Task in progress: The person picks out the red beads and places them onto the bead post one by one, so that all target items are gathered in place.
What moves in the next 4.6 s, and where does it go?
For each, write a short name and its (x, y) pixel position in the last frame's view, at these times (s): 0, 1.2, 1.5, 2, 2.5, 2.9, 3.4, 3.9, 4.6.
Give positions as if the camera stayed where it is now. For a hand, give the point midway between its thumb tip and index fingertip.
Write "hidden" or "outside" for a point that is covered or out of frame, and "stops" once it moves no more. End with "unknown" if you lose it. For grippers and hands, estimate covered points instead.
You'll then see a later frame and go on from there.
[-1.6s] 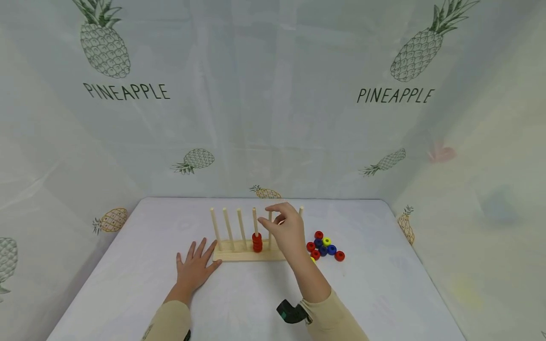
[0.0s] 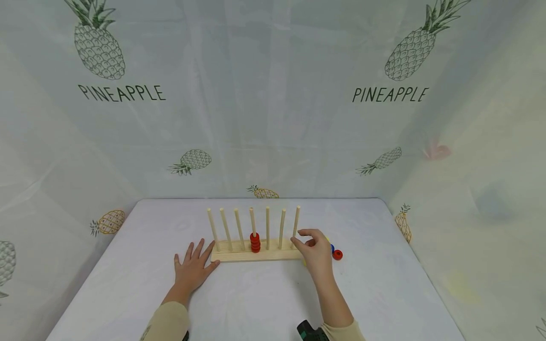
right hand: (297, 240) (314, 255) stops

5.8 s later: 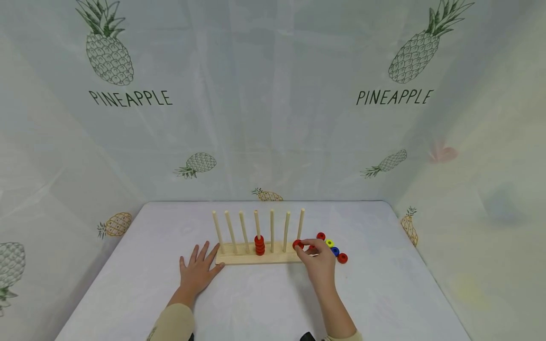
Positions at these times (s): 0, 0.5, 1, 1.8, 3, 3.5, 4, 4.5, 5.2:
red bead: (298, 245) (289, 239) (280, 231) (270, 217) (257, 209) stops
right hand: (300, 249) (289, 243) (280, 236) (270, 222) (256, 213) stops

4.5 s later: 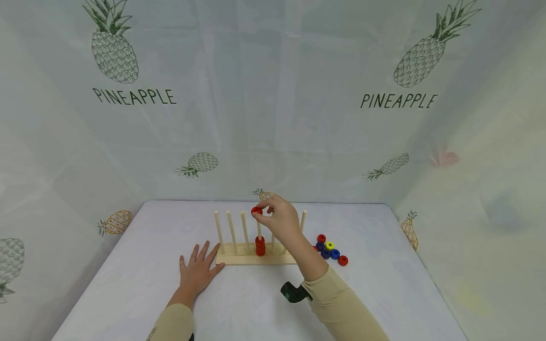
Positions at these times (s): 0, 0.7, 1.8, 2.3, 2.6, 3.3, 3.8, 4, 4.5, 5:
red bead: (257, 211) (257, 214) (260, 236) stops
right hand: (255, 214) (256, 218) (261, 215) (276, 214) (285, 215) (308, 219) (321, 227) (326, 230) (337, 240) (345, 247)

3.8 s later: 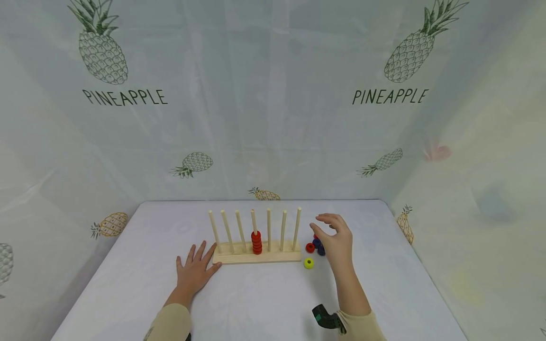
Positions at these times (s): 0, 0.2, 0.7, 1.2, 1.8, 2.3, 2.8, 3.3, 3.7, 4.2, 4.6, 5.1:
right hand: (316, 224) (321, 227) (332, 237) (340, 244) (342, 251) (343, 255) (342, 258) (341, 259) (342, 259) (343, 260) (343, 258) (334, 254)

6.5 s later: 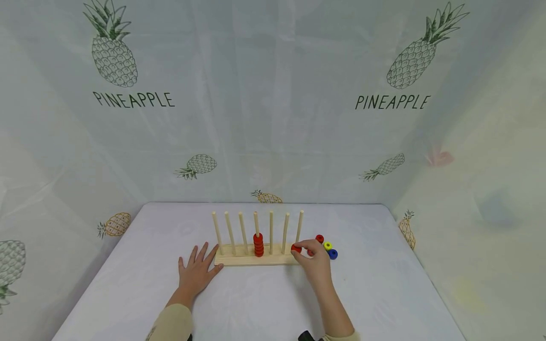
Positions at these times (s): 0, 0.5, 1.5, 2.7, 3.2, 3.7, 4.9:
red bead: (296, 249) (285, 250) (270, 234) (259, 216) (257, 212) stops
right hand: (295, 252) (283, 253) (267, 239) (258, 221) (256, 217) (256, 214) (255, 212)

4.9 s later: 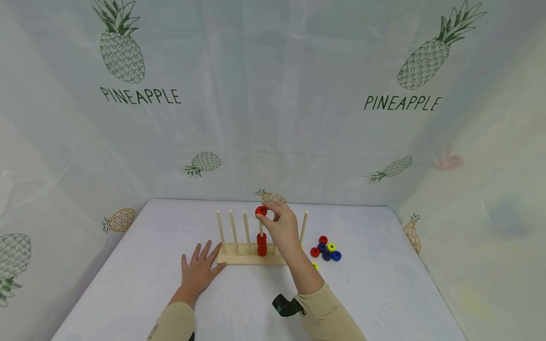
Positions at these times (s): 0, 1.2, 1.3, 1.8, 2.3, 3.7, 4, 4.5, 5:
red bead: (261, 211) (261, 211) (260, 212) (261, 213) (260, 212) (263, 232) stops
right hand: (259, 212) (257, 214) (257, 215) (257, 215) (257, 215) (269, 216) (282, 217) (303, 218) (317, 225)

